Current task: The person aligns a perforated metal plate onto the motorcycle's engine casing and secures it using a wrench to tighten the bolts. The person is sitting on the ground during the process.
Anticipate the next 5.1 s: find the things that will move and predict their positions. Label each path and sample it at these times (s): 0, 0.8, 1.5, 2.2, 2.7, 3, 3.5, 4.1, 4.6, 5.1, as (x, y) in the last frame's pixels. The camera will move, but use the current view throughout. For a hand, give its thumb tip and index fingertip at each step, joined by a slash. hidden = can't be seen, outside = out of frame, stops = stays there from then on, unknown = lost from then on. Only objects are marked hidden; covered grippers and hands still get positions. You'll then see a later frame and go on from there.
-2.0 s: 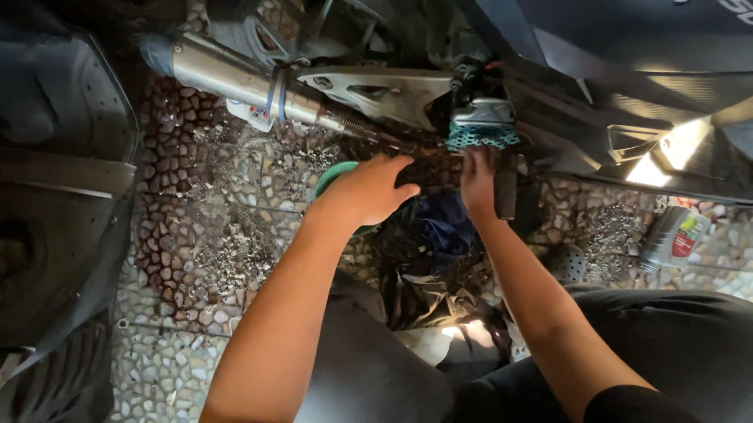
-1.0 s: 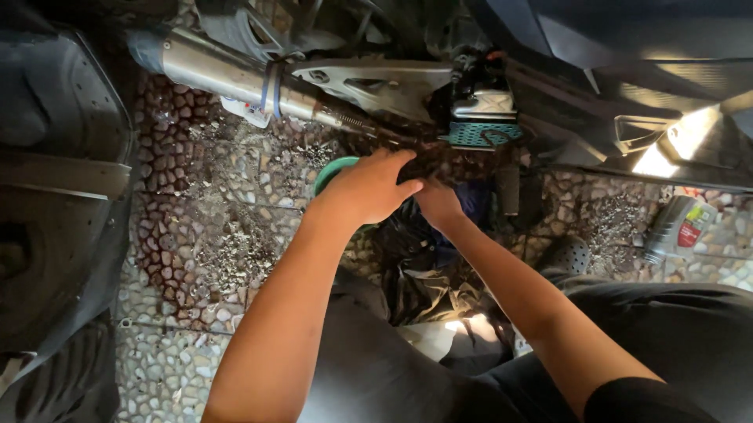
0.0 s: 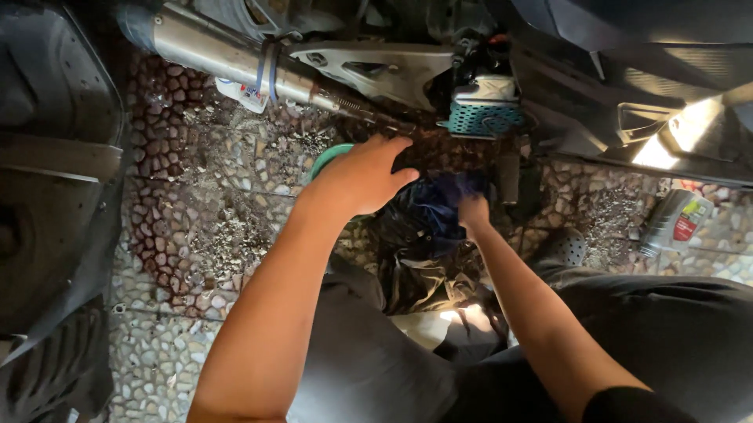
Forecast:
silver metal wrench: hidden hidden (543, 197) (687, 264) (551, 259) (460, 262) hidden hidden hidden hidden
left hand: (414, 175)/(405, 139) (383, 181)/(376, 151) (493, 201)/(502, 173) (614, 261)/(638, 244) (542, 209)/(546, 189) (463, 137)/(459, 130) (447, 128)/(446, 108) (456, 100)/(446, 92) (456, 106)/(444, 105) (382, 93)/(376, 90)
right hand: (460, 198)/(469, 191) (433, 205)/(444, 188) (519, 204)/(522, 188) (629, 255)/(676, 237) (533, 262)/(540, 243) (449, 272)/(450, 259) (461, 158)/(489, 121) (456, 155)/(495, 124) (440, 144)/(440, 142) (438, 147)/(436, 144)

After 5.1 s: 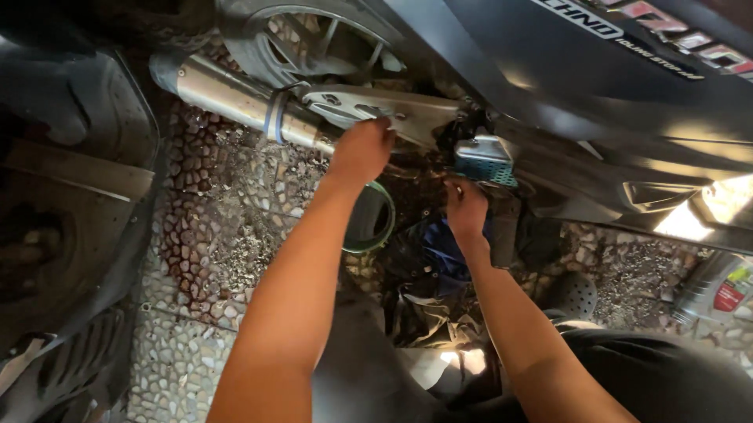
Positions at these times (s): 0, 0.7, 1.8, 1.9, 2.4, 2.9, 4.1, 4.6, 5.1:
silver metal wrench: hidden hidden (422, 212) (418, 207) (412, 205) (415, 207) (482, 274) (474, 301) (490, 297)
left hand: (393, 133)/(389, 129) (377, 147)/(376, 137) (381, 146)/(380, 139) (380, 145)/(379, 140) (381, 144)/(381, 142) (383, 146)/(381, 142) (396, 168)/(392, 152) (373, 214)/(371, 189) (341, 281)/(337, 246)
right hand: (449, 183)/(448, 179) (444, 174)/(453, 181) (451, 168)/(437, 177) (445, 174)/(443, 178) (448, 167)/(442, 176) (447, 167)/(443, 176) (477, 275)/(475, 277) (500, 307)/(490, 297) (517, 303)/(508, 290)

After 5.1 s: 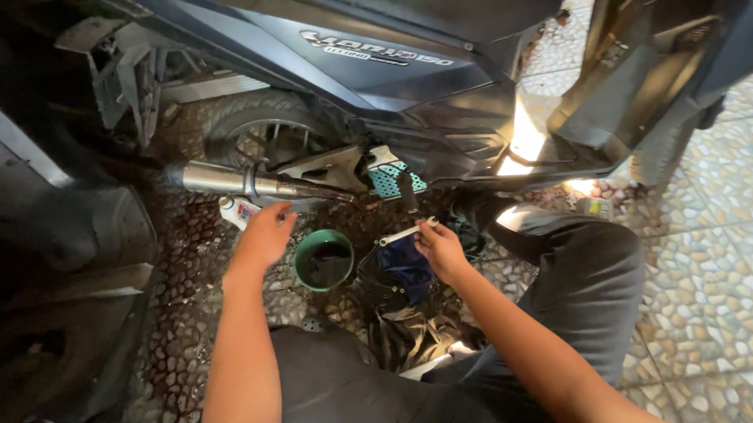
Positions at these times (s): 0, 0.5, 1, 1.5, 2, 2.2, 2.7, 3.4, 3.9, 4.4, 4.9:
silver metal wrench: (408, 231) (393, 256) (397, 210) (395, 206) (393, 204) (393, 203) (392, 202) hidden hidden (371, 227) (372, 218)
left hand: (294, 214)/(288, 204) (311, 219)/(307, 205) (297, 225)/(296, 211) (292, 224)/(290, 210) (292, 225)/(291, 209) (292, 225)/(291, 210) (296, 224)/(293, 208) (300, 224)/(297, 206) stops
right hand: (423, 225)/(417, 223) (411, 248)/(411, 250) (401, 226)/(396, 224) (406, 209)/(403, 206) (409, 200)/(410, 194) (405, 199)/(405, 196) (398, 207)/(401, 209) (400, 203)/(392, 191) (388, 222)/(381, 216) (370, 236)/(367, 233) (375, 213)/(372, 211)

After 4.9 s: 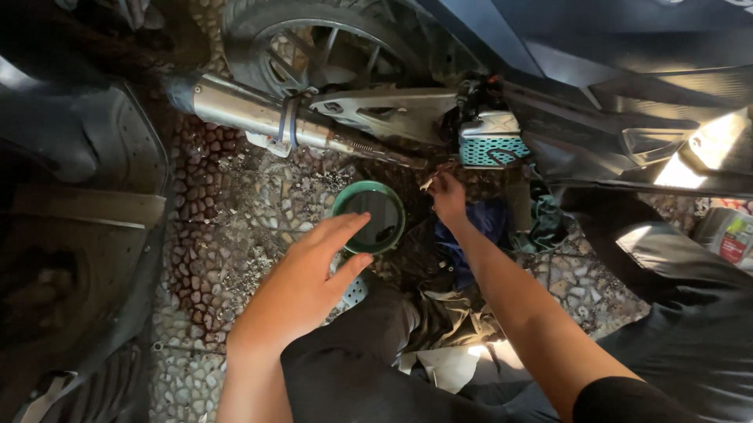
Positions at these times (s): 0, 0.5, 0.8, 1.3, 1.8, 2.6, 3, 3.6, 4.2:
silver metal wrench: (429, 182) (438, 180) (444, 179) (458, 176) (448, 211) (429, 204) (427, 199) (435, 204) (432, 197)
right hand: (434, 178)/(431, 174) (461, 177)/(464, 173) (484, 165)/(493, 163) (454, 176)/(457, 170) (464, 184)/(467, 181) (446, 155)/(439, 159) (449, 154)/(444, 163) (446, 156)/(439, 165) (442, 163)/(441, 166)

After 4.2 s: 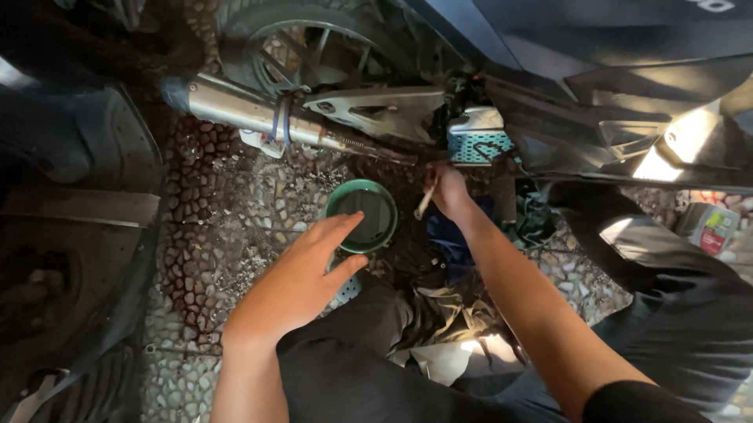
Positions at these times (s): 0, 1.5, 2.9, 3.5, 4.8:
right hand: (437, 162)/(437, 165) (481, 159)/(481, 158) (435, 188)/(429, 183) (470, 166)/(477, 162) (441, 178)/(441, 183)

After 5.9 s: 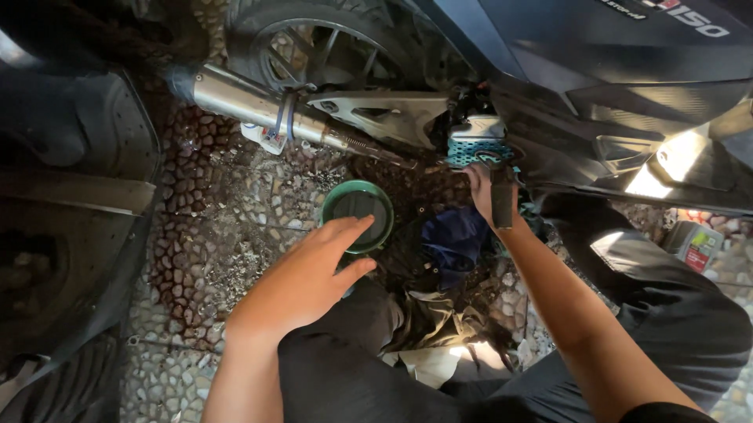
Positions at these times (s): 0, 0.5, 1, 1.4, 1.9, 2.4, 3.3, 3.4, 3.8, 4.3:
silver metal wrench: hidden hidden (429, 176) (452, 183) hidden hidden hidden hidden hidden (426, 173)
right hand: (467, 169)/(472, 167) (475, 172)/(494, 168) (418, 175)/(395, 179) (457, 190)/(459, 186) (477, 164)/(481, 162) (472, 173)/(478, 182) (467, 171)/(467, 169) (470, 166)/(475, 164) (478, 168)/(499, 163) (423, 174)/(409, 180)

